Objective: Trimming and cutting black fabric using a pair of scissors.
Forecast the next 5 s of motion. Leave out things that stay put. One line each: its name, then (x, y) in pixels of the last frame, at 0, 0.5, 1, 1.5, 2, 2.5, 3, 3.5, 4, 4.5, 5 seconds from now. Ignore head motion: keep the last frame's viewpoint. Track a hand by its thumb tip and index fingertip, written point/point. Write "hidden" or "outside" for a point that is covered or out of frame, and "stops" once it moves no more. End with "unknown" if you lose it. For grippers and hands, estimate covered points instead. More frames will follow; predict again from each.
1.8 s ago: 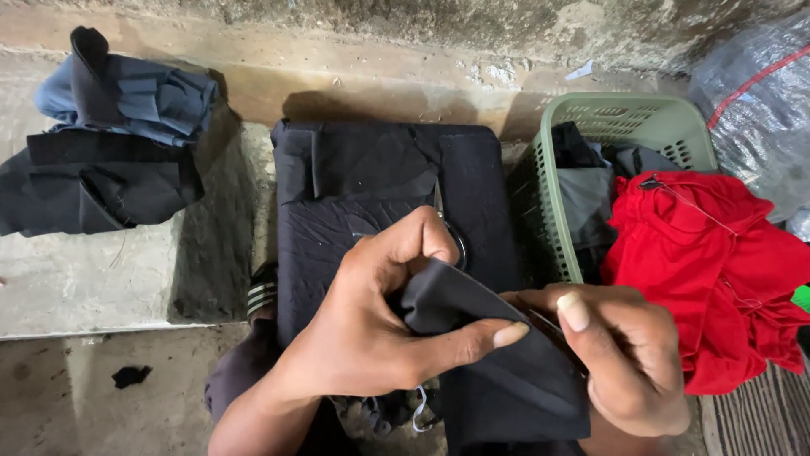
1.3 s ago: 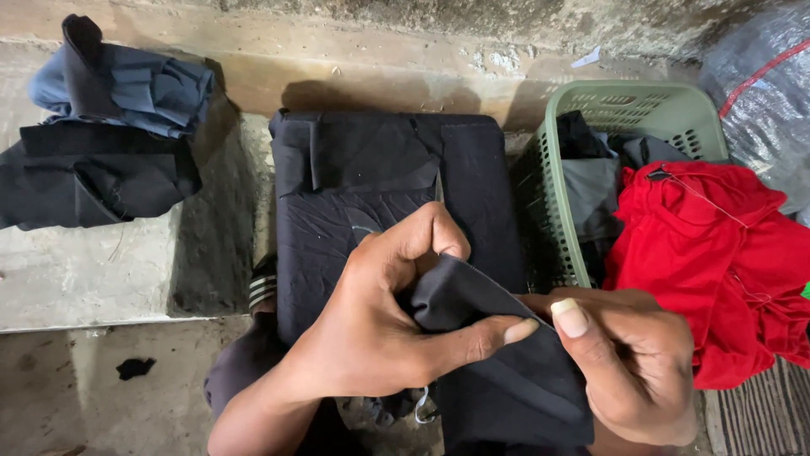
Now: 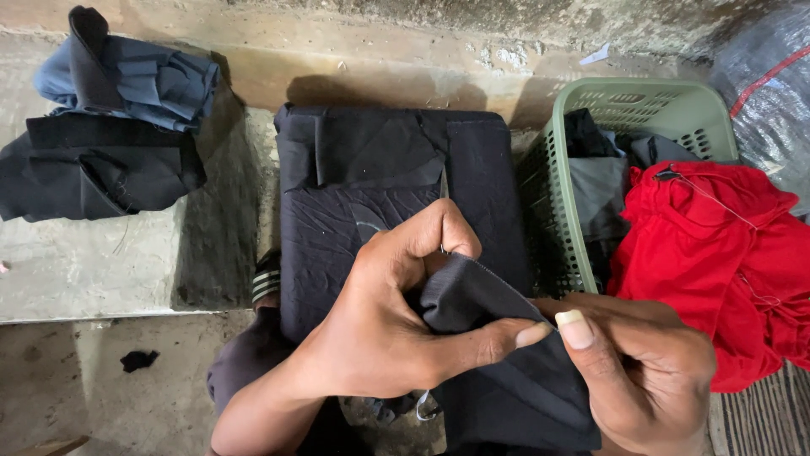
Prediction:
right hand: (564, 317)/(578, 361) (563, 317)/(586, 363) (566, 313)/(548, 334) (559, 315)/(563, 354) (558, 314)/(608, 369) (560, 316)/(605, 370) (552, 311)/(585, 358) (555, 310)/(555, 350) (551, 313)/(523, 328) (551, 309)/(564, 356) (551, 314)/(573, 359)

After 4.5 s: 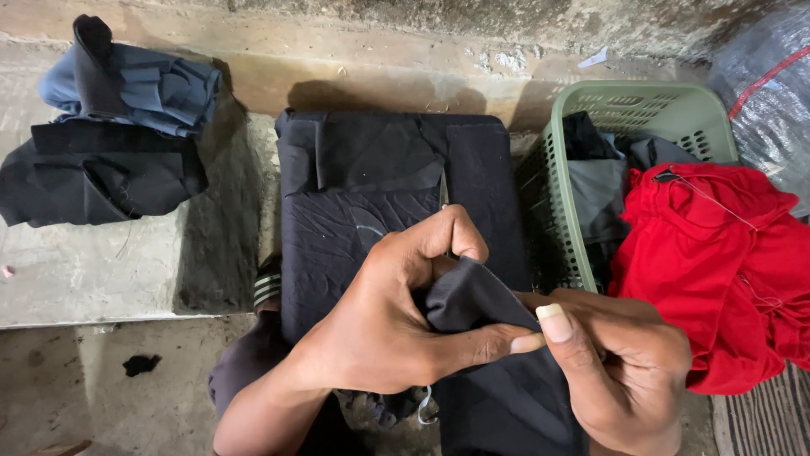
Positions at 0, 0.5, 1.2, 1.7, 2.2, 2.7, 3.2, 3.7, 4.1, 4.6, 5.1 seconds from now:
black fabric piece: (506, 371) (504, 372) (502, 374) (498, 373) (499, 376) (499, 376) (505, 358) (527, 360) (537, 362) (514, 412) (507, 442)
small metal thread snips: hidden hidden hidden hidden hidden hidden (571, 315) (639, 326) (683, 308) (614, 358) (538, 377)
left hand: (532, 339)/(453, 292) (528, 338)/(453, 292) (532, 339)/(454, 297) (530, 339)/(454, 292) (533, 347)/(459, 297) (534, 343)/(461, 297) (528, 306)/(445, 277) (515, 304)/(436, 295) (500, 317)/(415, 312) (512, 391)/(392, 370) (516, 413)/(396, 391)
right hand: (548, 310)/(561, 357) (548, 315)/(571, 360) (541, 306)/(541, 350) (551, 304)/(571, 360) (539, 310)/(521, 344) (548, 304)/(568, 363) (532, 320)/(535, 321) (587, 321)/(609, 321) (621, 309)/(629, 311) (582, 369)/(561, 336) (570, 391)/(503, 345)

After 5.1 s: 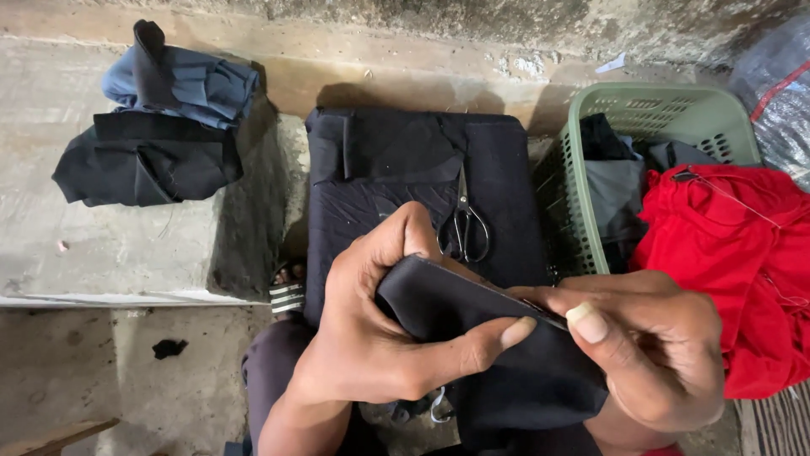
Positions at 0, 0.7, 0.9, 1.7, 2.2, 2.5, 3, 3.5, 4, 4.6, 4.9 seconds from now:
black fabric piece: (516, 358) (510, 367) (506, 365) (505, 362) (500, 362) (500, 362) (499, 362) (494, 358) stops
left hand: (525, 325)/(419, 300) (517, 328)/(417, 292) (514, 326)/(413, 289) (514, 321)/(411, 284) (506, 319)/(405, 282) (506, 319)/(405, 282) (505, 322)/(407, 281) (502, 317)/(404, 276) stops
right hand: (575, 318)/(515, 290) (565, 325)/(526, 305) (561, 327)/(528, 305) (562, 321)/(521, 304) (557, 316)/(523, 322) (555, 317)/(519, 319) (548, 320)/(515, 321) (546, 316)/(509, 300) (541, 316)/(507, 302) (546, 313)/(510, 294) (547, 314)/(515, 304)

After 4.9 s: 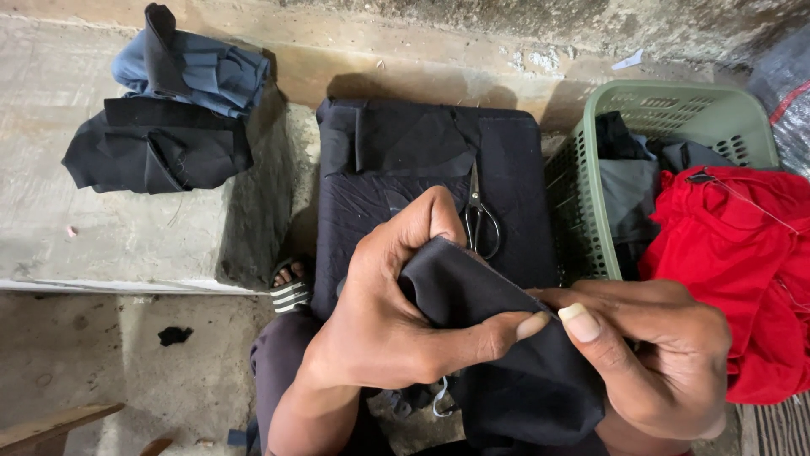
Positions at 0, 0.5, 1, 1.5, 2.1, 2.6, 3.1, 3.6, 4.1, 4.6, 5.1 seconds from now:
left hand: (536, 318)/(435, 274) (536, 318)/(436, 278) (541, 321)/(444, 270) (541, 317)/(446, 270) (543, 317)/(445, 270) (544, 318)/(446, 270) (539, 315)/(446, 269) (541, 316)/(445, 269) (538, 313)/(446, 267) (538, 309)/(448, 265) (542, 320)/(462, 273)
right hand: (574, 318)/(538, 307) (572, 314)/(541, 322) (574, 311)/(539, 321) (576, 314)/(536, 324) (576, 308)/(540, 329) (567, 307)/(535, 316) (573, 304)/(554, 338) (565, 306)/(533, 318) (564, 304)/(532, 316) (569, 298)/(544, 322) (567, 304)/(544, 331)

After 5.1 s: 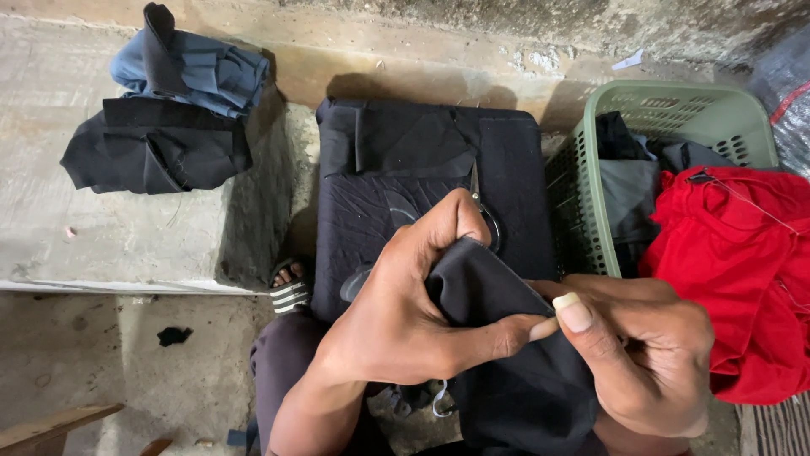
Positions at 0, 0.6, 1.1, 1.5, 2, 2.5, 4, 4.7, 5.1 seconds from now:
black fabric piece: (523, 364) (521, 367) (521, 365) (522, 362) (520, 362) (521, 358) (584, 379) (602, 392) (580, 400)
small metal thread snips: hidden hidden hidden hidden hidden hidden (691, 341) (682, 320) (665, 354)
left hand: (544, 324)/(463, 276) (546, 329)/(464, 276) (542, 324)/(462, 276) (543, 324)/(462, 276) (543, 324)/(462, 276) (540, 320)/(463, 269) (600, 349)/(498, 309) (603, 360)/(503, 312) (603, 379)/(521, 333)
right hand: (568, 306)/(545, 334) (561, 308)/(542, 335) (566, 310)/(567, 350) (559, 304)/(533, 323) (557, 307)/(532, 326) (561, 301)/(533, 321) (629, 341)/(627, 325) (641, 305)/(617, 312) (654, 448)/(587, 313)

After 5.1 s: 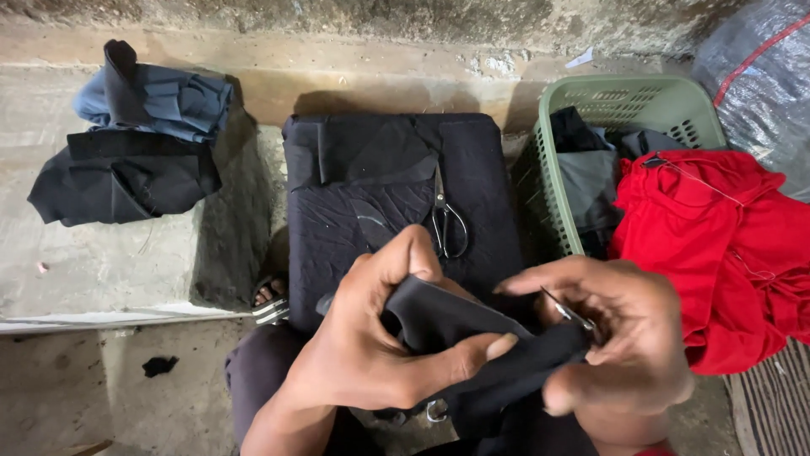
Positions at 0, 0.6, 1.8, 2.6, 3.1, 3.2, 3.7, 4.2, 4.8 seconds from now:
black fabric piece: (494, 365) (486, 363) (451, 327) (439, 320) (447, 319) (448, 323) (435, 318) stops
small metal thread snips: (572, 317) (585, 296) (622, 242) (548, 286) (548, 276) (552, 281) (495, 301) hidden hidden
left hand: (506, 341)/(428, 306) (493, 336)/(433, 303) (467, 283)/(381, 255) (457, 281)/(364, 245) (457, 283)/(361, 243) (462, 288)/(357, 243) (471, 325)/(379, 264) (465, 326)/(380, 263) (469, 334)/(382, 267)
right hand: (559, 401)/(513, 289) (526, 283)/(539, 303) (553, 244)/(568, 217) (499, 275)/(511, 280) (511, 276)/(517, 279) (515, 282)/(518, 287) (523, 302)/(495, 279) (506, 308)/(502, 331) (510, 319)/(497, 330)

